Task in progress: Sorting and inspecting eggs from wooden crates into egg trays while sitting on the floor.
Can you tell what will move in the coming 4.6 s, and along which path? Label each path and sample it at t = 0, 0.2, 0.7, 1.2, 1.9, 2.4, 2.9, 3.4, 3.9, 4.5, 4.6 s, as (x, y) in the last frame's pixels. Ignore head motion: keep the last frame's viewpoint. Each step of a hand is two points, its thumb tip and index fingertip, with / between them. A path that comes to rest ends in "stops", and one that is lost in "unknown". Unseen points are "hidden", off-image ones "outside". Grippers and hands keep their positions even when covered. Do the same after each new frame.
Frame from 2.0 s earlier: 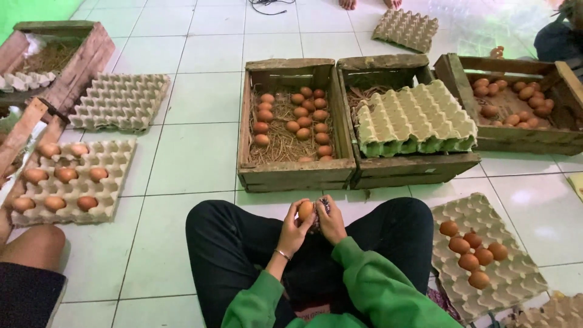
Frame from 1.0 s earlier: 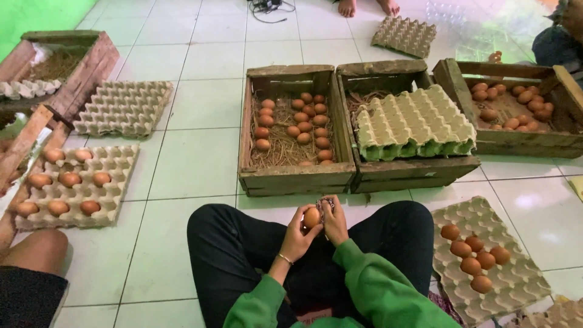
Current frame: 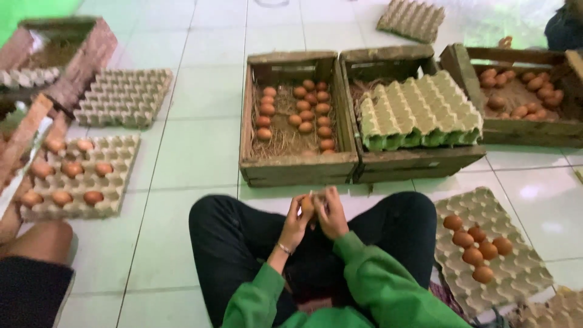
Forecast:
left hand: (313, 208)/(310, 196) (312, 209)/(311, 198) (317, 213)/(314, 196) (320, 214)/(310, 197) (318, 211)/(310, 198) (313, 208)/(309, 198) (311, 206)/(308, 197) (312, 207)/(307, 199) (315, 208)/(305, 200) (302, 203)/(304, 199) (305, 203)/(305, 200)

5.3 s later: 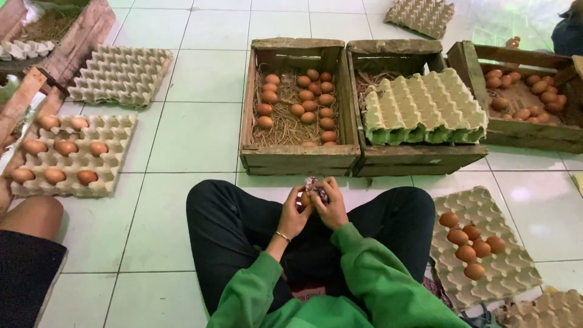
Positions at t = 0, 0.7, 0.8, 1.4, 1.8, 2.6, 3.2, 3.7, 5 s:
left hand: (316, 204)/(310, 187) (313, 197)/(308, 183) (313, 197)/(308, 183) (309, 197)/(304, 188) (311, 197)/(308, 186) (311, 196)/(305, 184) (304, 195)/(309, 189) (306, 195)/(305, 190) (300, 193)/(304, 186)

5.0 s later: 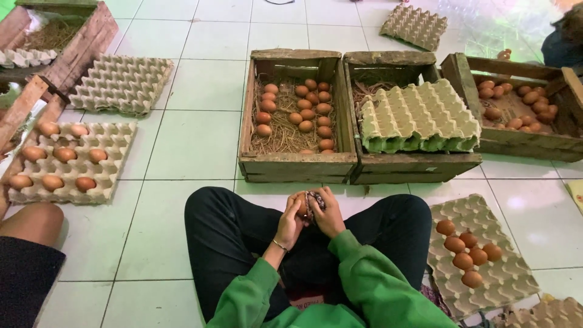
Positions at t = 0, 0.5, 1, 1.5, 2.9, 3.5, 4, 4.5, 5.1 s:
left hand: (298, 199)/(302, 193) (303, 203)/(303, 193) (304, 202)/(302, 193) (302, 204)/(302, 194) (301, 202)/(301, 196) (305, 203)/(299, 195) (310, 205)/(304, 193) (304, 201)/(305, 189) (309, 207)/(312, 195)

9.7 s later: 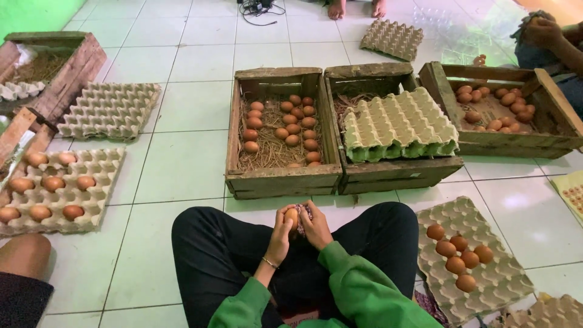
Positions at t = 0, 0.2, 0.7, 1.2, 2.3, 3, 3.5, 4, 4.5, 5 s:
left hand: (291, 219)/(295, 206) (291, 220)/(297, 206) (291, 223)/(300, 213) (295, 214)/(294, 208) (304, 226)/(296, 210) (294, 218)/(292, 213) (296, 221)/(295, 216) (286, 214)/(287, 214) (297, 222)/(291, 212) (289, 215)/(290, 213)

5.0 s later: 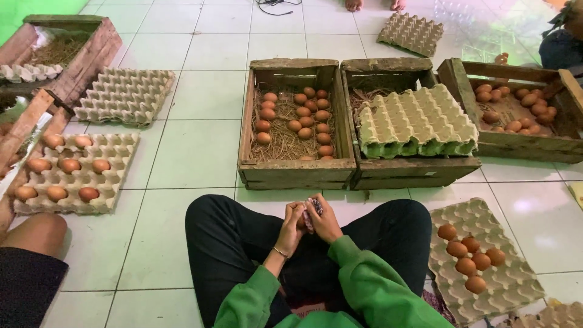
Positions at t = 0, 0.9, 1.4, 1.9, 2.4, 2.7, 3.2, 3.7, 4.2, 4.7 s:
left hand: (301, 207)/(301, 205) (309, 213)/(305, 204) (298, 206)/(301, 199) (297, 204)/(304, 199) (303, 208)/(300, 198) (300, 206)/(301, 196) (296, 205)/(300, 195) (296, 201)/(302, 189) (301, 206)/(302, 195) (300, 205)/(301, 195)

